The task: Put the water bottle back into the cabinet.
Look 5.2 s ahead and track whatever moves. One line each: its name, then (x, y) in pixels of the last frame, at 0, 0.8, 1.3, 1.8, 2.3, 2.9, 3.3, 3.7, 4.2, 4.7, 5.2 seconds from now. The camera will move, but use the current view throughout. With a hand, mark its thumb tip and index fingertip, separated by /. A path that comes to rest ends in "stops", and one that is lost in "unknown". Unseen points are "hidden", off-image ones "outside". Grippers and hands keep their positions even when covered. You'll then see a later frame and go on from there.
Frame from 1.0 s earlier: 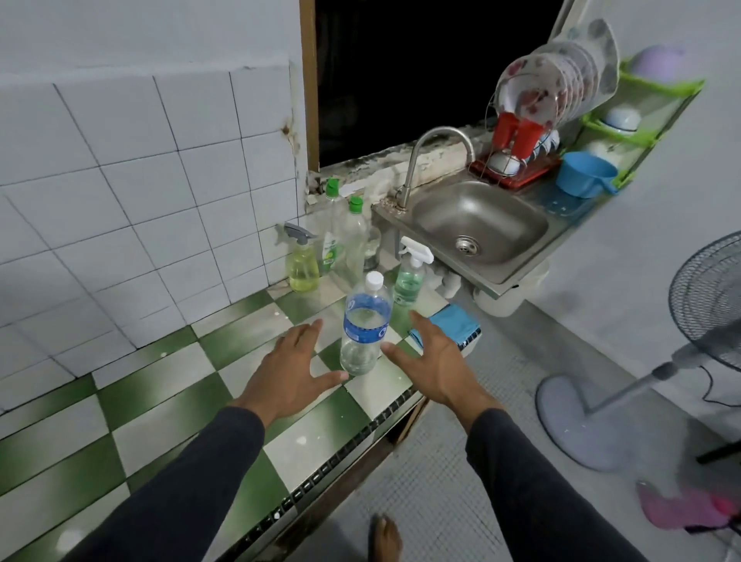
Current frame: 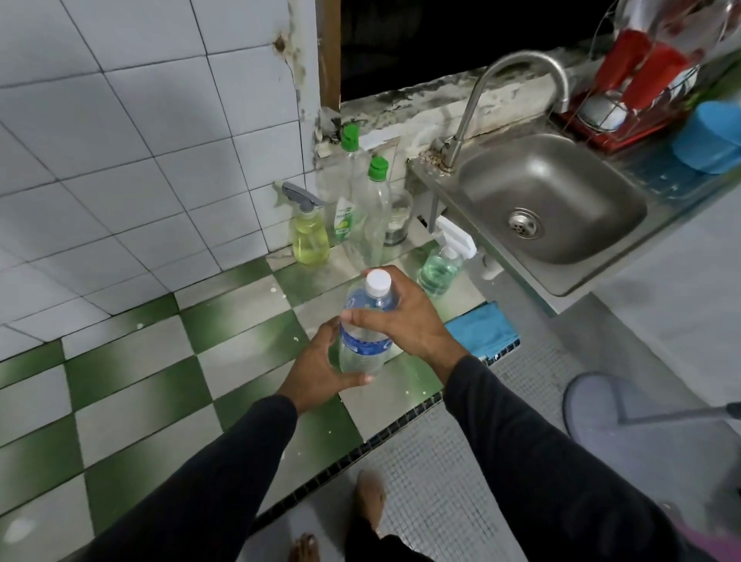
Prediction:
clear water bottle with blue label: (366, 329) (374, 305) (364, 320) (321, 401) outside outside outside outside outside outside outside
left hand: (377, 380)/(352, 322) (395, 335)/(367, 300) (384, 361)/(358, 312) (356, 446)/(326, 368) outside/(275, 495) outside outside outside outside outside outside
right hand: (347, 316)/(365, 283) (356, 274)/(371, 261) (342, 293)/(361, 277) (276, 386)/(310, 342) outside/(228, 519) outside unknown

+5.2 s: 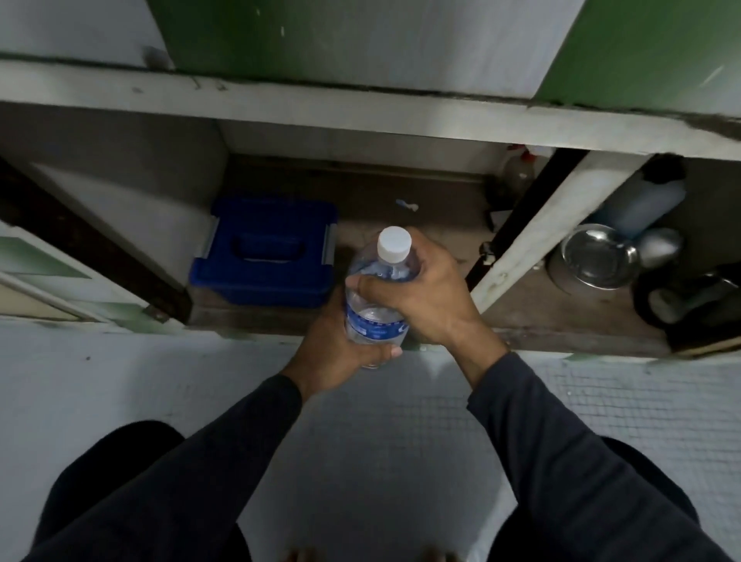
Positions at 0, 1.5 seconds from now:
clear water bottle with blue label: (379, 301) (383, 237)
left hand: (399, 347)/(378, 290) (395, 271)/(377, 233)
right hand: (355, 283)/(378, 250) (365, 220)/(379, 197)

